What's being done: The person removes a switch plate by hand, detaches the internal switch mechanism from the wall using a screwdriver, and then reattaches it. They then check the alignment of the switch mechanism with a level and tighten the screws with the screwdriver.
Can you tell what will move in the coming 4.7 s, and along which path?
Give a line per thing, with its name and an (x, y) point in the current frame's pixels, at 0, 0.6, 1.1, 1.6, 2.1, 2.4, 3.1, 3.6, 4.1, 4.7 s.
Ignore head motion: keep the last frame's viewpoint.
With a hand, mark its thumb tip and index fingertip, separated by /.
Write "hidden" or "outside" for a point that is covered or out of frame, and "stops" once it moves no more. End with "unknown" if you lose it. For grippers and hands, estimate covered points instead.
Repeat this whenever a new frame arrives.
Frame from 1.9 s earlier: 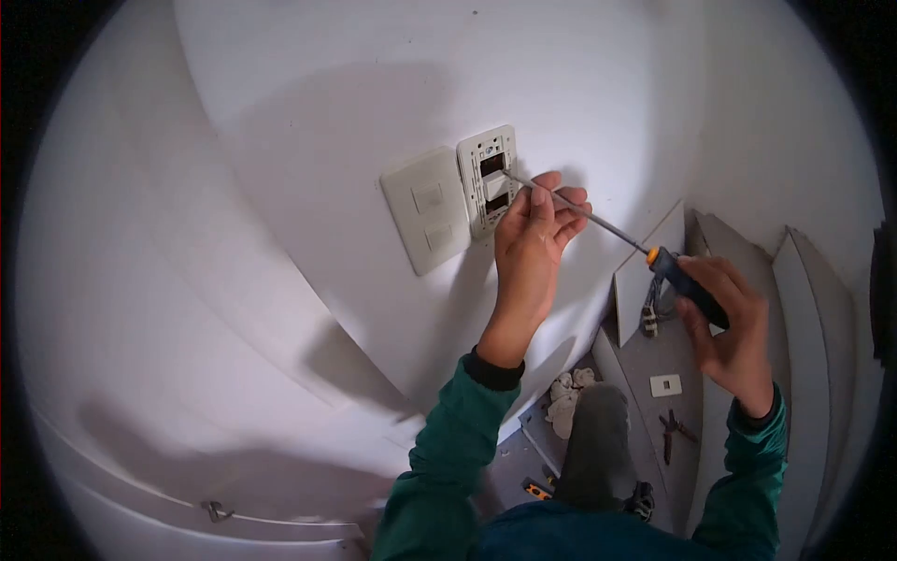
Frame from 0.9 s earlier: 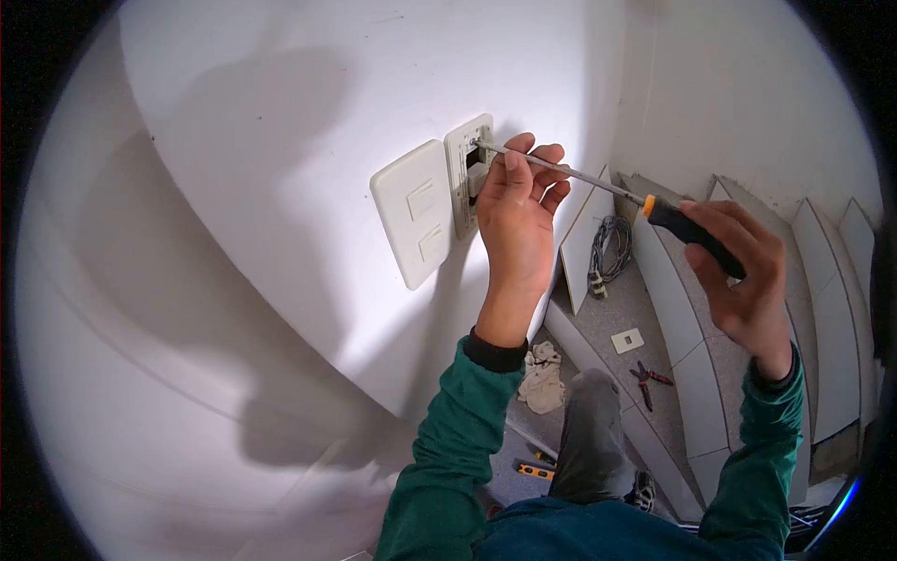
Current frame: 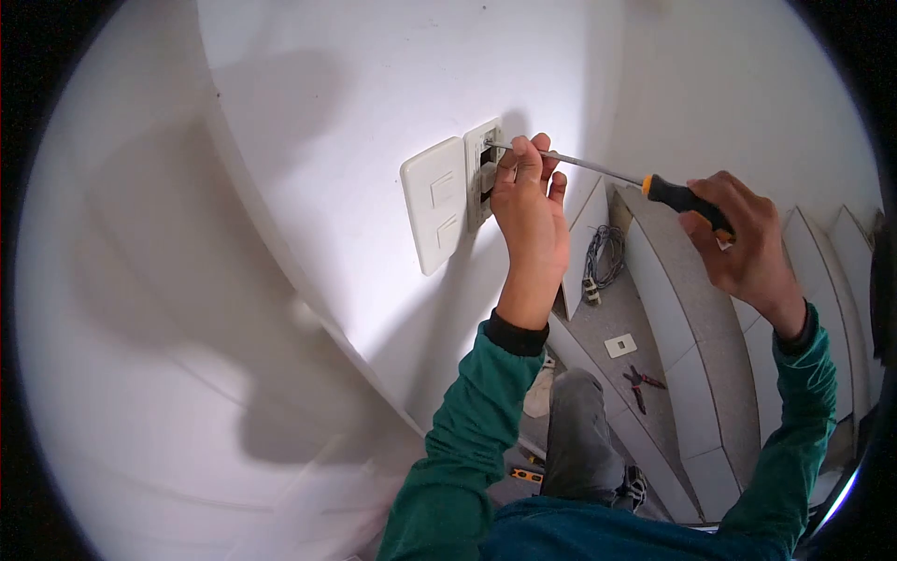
black and orange screwdriver: (649, 187) (642, 192) (674, 168) (648, 394) (704, 425) (686, 409) (637, 370) (576, 378) (633, 323) (536, 206)
orange spirit level: (528, 475) (528, 475) (528, 475) (528, 475) (526, 467) (522, 477) (530, 425) (553, 391) (559, 360) (500, 149)
left hand: (529, 141)/(533, 141) (509, 142)/(519, 141) (543, 226)/(552, 212) (511, 468)/(508, 464) (525, 486)/(525, 473) (523, 486)/(524, 477) (510, 433)/(536, 439) (545, 401)/(528, 383) (517, 393)/(537, 346) (503, 96)/(514, 91)
right hand: (686, 225)/(698, 193) (672, 231)/(683, 194) (689, 232)/(697, 197) (631, 404)/(637, 401) (696, 432)/(700, 434) (684, 445)/(687, 448) (626, 377)/(629, 380) (555, 399)/(565, 384) (598, 348)/(603, 324) (509, 201)/(506, 201)

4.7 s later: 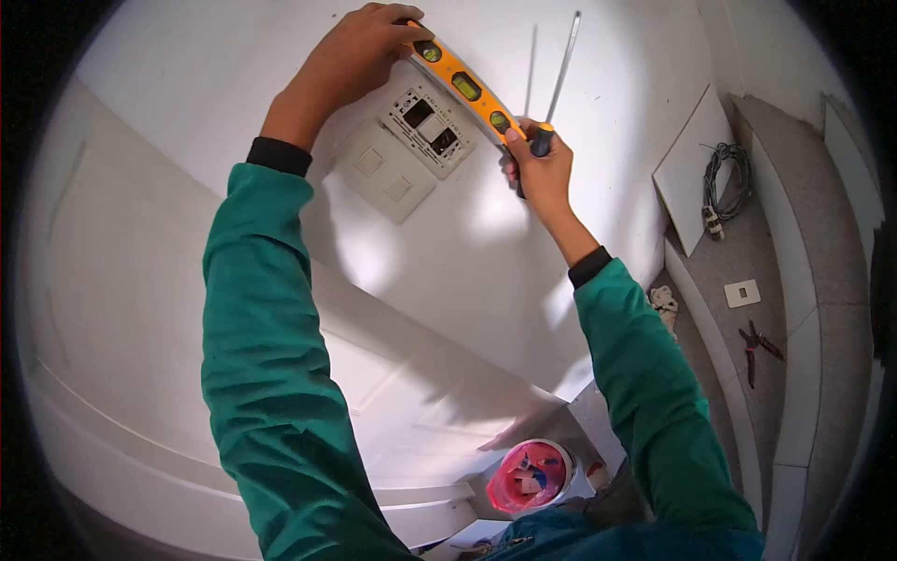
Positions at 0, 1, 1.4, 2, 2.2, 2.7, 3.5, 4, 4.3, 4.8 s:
black and orange screwdriver: (547, 128) (538, 154) (537, 159) (535, 152) (534, 152) (526, 155) stops
orange spirit level: (467, 87) (463, 97) (466, 96) (449, 102) stops
left hand: (415, 50)/(432, 37) (407, 43)/(439, 26) (408, 44)/(441, 27) (456, 146)/(425, 59) (456, 170)/(411, 88) (459, 164)/(411, 91) (457, 166)/(412, 93) stops
right hand: (507, 131)/(514, 131) (495, 162)/(513, 132) (498, 170)/(510, 135) stops

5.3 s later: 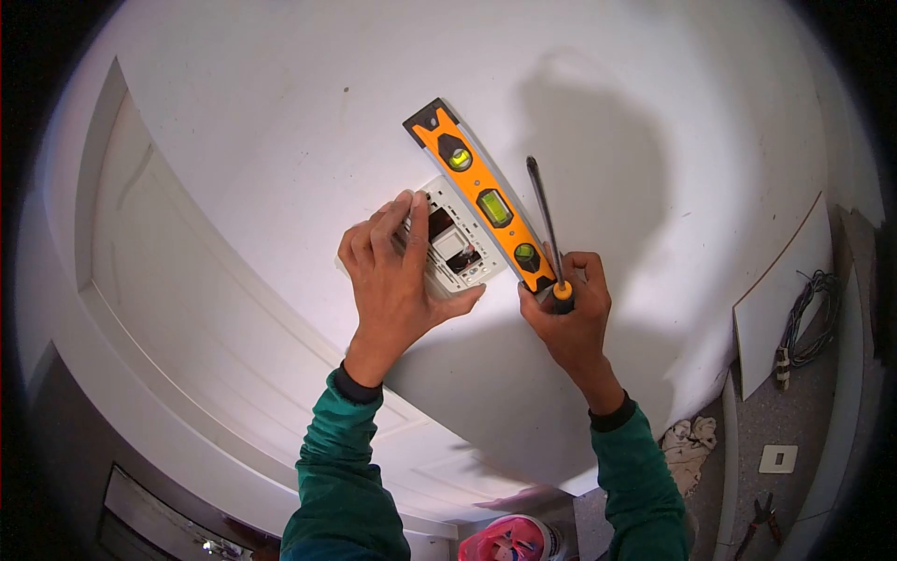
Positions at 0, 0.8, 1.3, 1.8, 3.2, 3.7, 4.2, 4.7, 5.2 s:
black and orange screwdriver: (561, 285) (562, 282) (562, 282) (559, 282) hidden (783, 458) (696, 425) (548, 398) (541, 396)
orange spirit level: (491, 203) (490, 202) (491, 202) (490, 202) (778, 418) (766, 417) stops
left hand: (478, 292)/(422, 200) (476, 285)/(423, 197) (475, 288)/(423, 195) (476, 288)/(423, 195) (463, 256)/(434, 194) (464, 258)/(438, 196) (477, 282)/(422, 199) (486, 278)/(428, 200) (491, 275)/(436, 195)
right hand: (526, 294)/(547, 243) (526, 292)/(546, 244) (525, 292)/(547, 244) (527, 291)/(547, 246) (749, 433)/(754, 445) (776, 454)/(781, 461) (699, 467)/(726, 426) (573, 456)/(558, 416) (566, 453)/(550, 414)

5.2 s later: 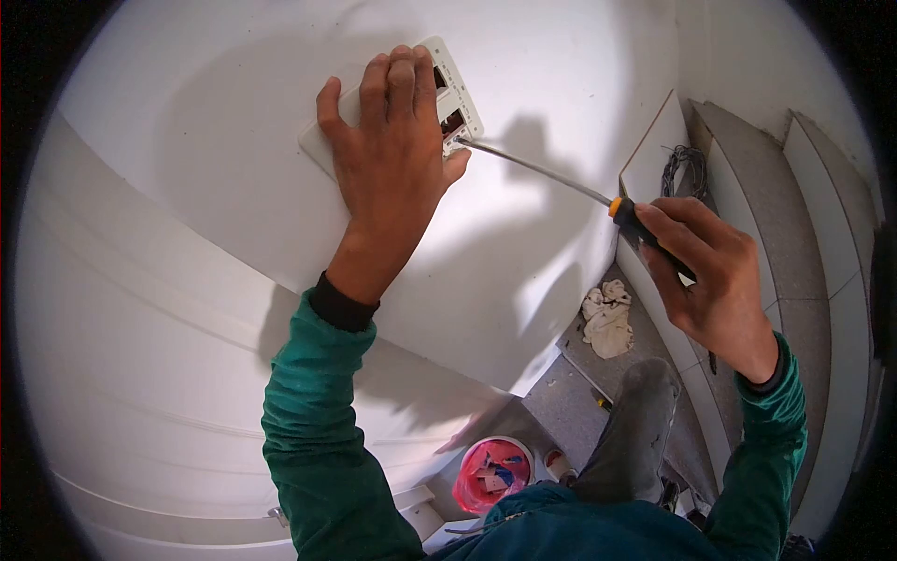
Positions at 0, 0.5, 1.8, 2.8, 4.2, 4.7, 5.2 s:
black and orange screwdriver: (618, 209) (620, 183) (616, 190) (614, 185) (614, 180) stops
right hand: (657, 248)/(647, 210) (680, 232)/(680, 205) (668, 238)/(669, 196) (666, 235)/(667, 200) (673, 224)/(665, 176) (672, 214)/(663, 172) (679, 219)/(663, 173)

